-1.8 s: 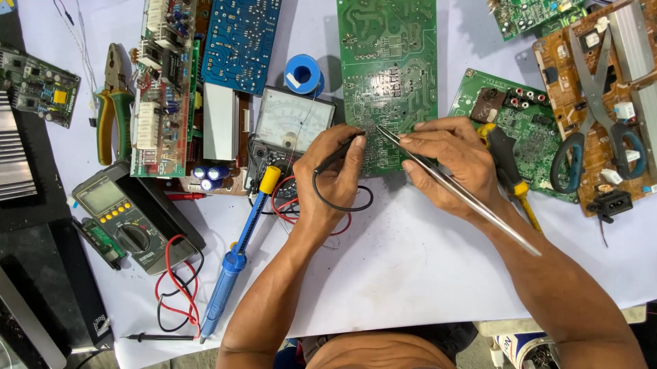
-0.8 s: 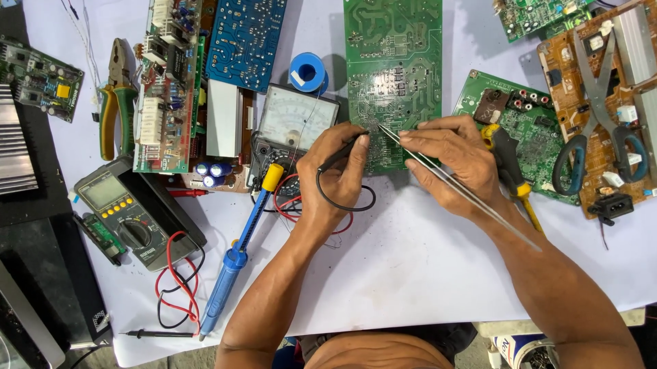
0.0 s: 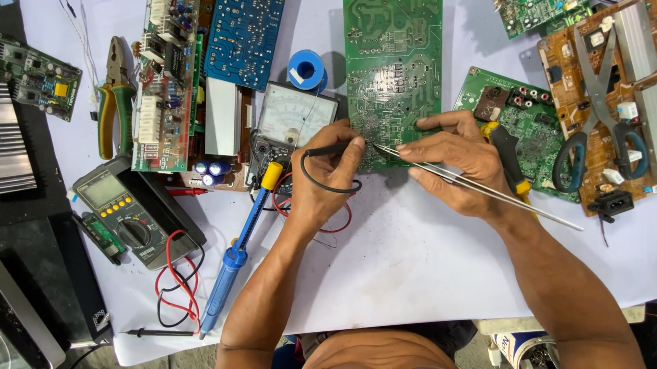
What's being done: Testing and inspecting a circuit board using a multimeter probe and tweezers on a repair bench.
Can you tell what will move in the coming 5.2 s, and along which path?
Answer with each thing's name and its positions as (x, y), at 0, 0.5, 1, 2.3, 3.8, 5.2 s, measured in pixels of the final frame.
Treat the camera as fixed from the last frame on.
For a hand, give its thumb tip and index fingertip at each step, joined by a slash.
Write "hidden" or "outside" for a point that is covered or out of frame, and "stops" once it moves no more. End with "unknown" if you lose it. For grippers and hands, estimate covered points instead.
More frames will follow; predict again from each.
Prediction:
long metal tweezers: (476, 187) (489, 186) (480, 184) (458, 179) (452, 189) (456, 181)
left hand: (357, 138)/(359, 138) (355, 137)/(358, 136) (357, 141)/(360, 140) (354, 132)/(355, 124) stops
right hand: (409, 167)/(403, 157) (417, 162)/(411, 150) (410, 172)/(402, 161) (401, 157)/(398, 136) (399, 159)/(392, 140) (403, 154)/(397, 134)

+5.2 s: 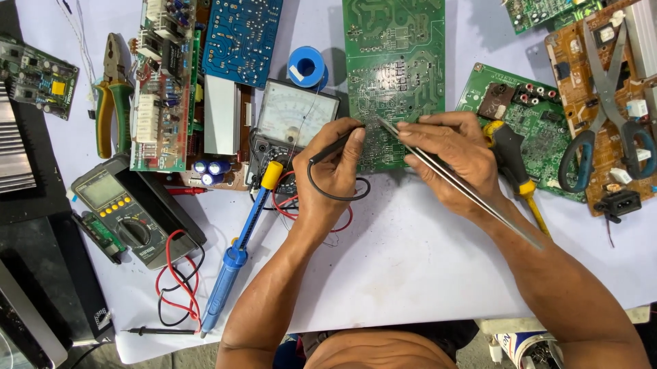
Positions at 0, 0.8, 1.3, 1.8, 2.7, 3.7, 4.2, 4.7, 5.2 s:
long metal tweezers: (460, 183) (463, 180) (478, 180) (468, 181) (468, 178) (467, 182) (470, 179) stops
right hand: (405, 154)/(399, 135) (405, 153)/(401, 133) (413, 153)/(406, 133) (409, 153)/(403, 134) (408, 154)/(404, 135) (408, 156)/(404, 136) (409, 154)/(406, 133) (408, 152)/(405, 133) (414, 148)/(412, 130)

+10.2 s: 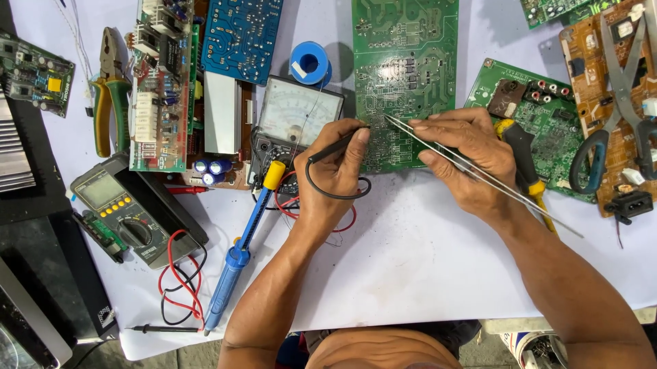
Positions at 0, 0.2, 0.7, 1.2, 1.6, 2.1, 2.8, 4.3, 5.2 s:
left hand: (362, 134)/(361, 122) (366, 133)/(363, 118) (364, 133)/(363, 122) (362, 135)/(363, 126) (361, 135)/(364, 132) (356, 133)/(361, 135) (362, 133)/(364, 133) (359, 136)/(364, 141) (352, 129)/(355, 124)
right hand: (418, 151)/(413, 131) (418, 151)/(415, 131) (422, 154)/(417, 139) (416, 155)/(413, 135) (417, 157)/(410, 139) (414, 161)/(405, 143) (412, 157)/(405, 139) (421, 158)/(413, 143) (423, 148)/(422, 131)

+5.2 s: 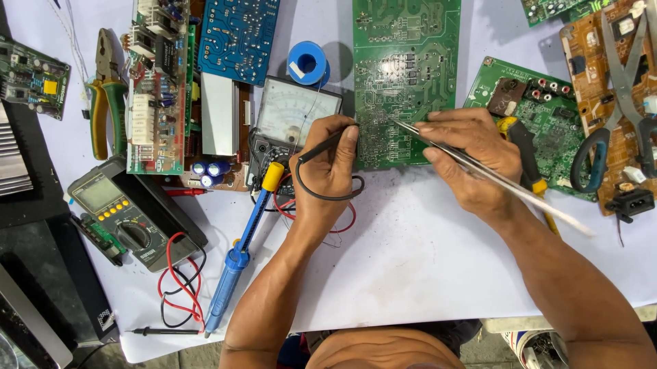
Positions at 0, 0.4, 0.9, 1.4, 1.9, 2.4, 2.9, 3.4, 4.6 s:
long metal tweezers: (491, 176) (483, 177) (475, 181) (480, 181) (475, 178) (473, 184) (471, 182) (468, 177) (475, 178)
left hand: (350, 130)/(353, 125) (355, 133)/(356, 126) (353, 134)/(356, 131) (357, 134)/(360, 133) (359, 133)/(358, 127) (356, 134)/(357, 129) (358, 133)/(357, 123) (360, 135)/(357, 121) (363, 135)/(358, 122)
right hand: (422, 149)/(420, 132) (418, 148)/(415, 130) (410, 162)/(404, 138) (416, 157)/(410, 136) (413, 157)/(411, 134) (412, 159)/(405, 138) (414, 157)/(409, 135) (412, 161)/(408, 138) (421, 150)/(419, 133)

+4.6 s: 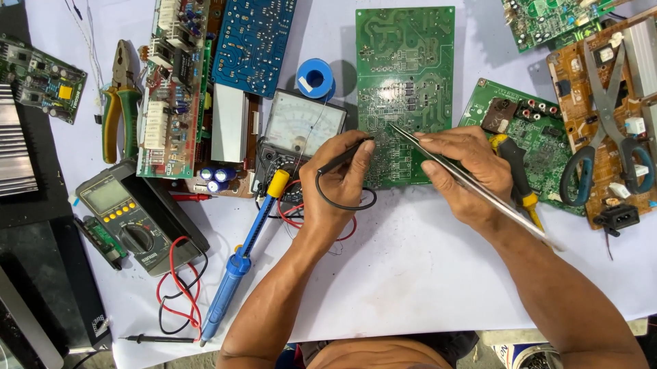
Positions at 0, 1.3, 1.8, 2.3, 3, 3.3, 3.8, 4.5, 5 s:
long metal tweezers: (473, 187) (459, 206) (449, 190) (455, 188) (463, 186) (457, 179) (462, 180) stops
right hand: (422, 160)/(420, 144) (419, 168)/(418, 153) (409, 162)/(414, 136) (408, 165)/(415, 134) (412, 170)/(409, 142) (415, 158)/(418, 129) (414, 161)/(416, 133) (416, 166)/(415, 137) (417, 159)/(416, 130)

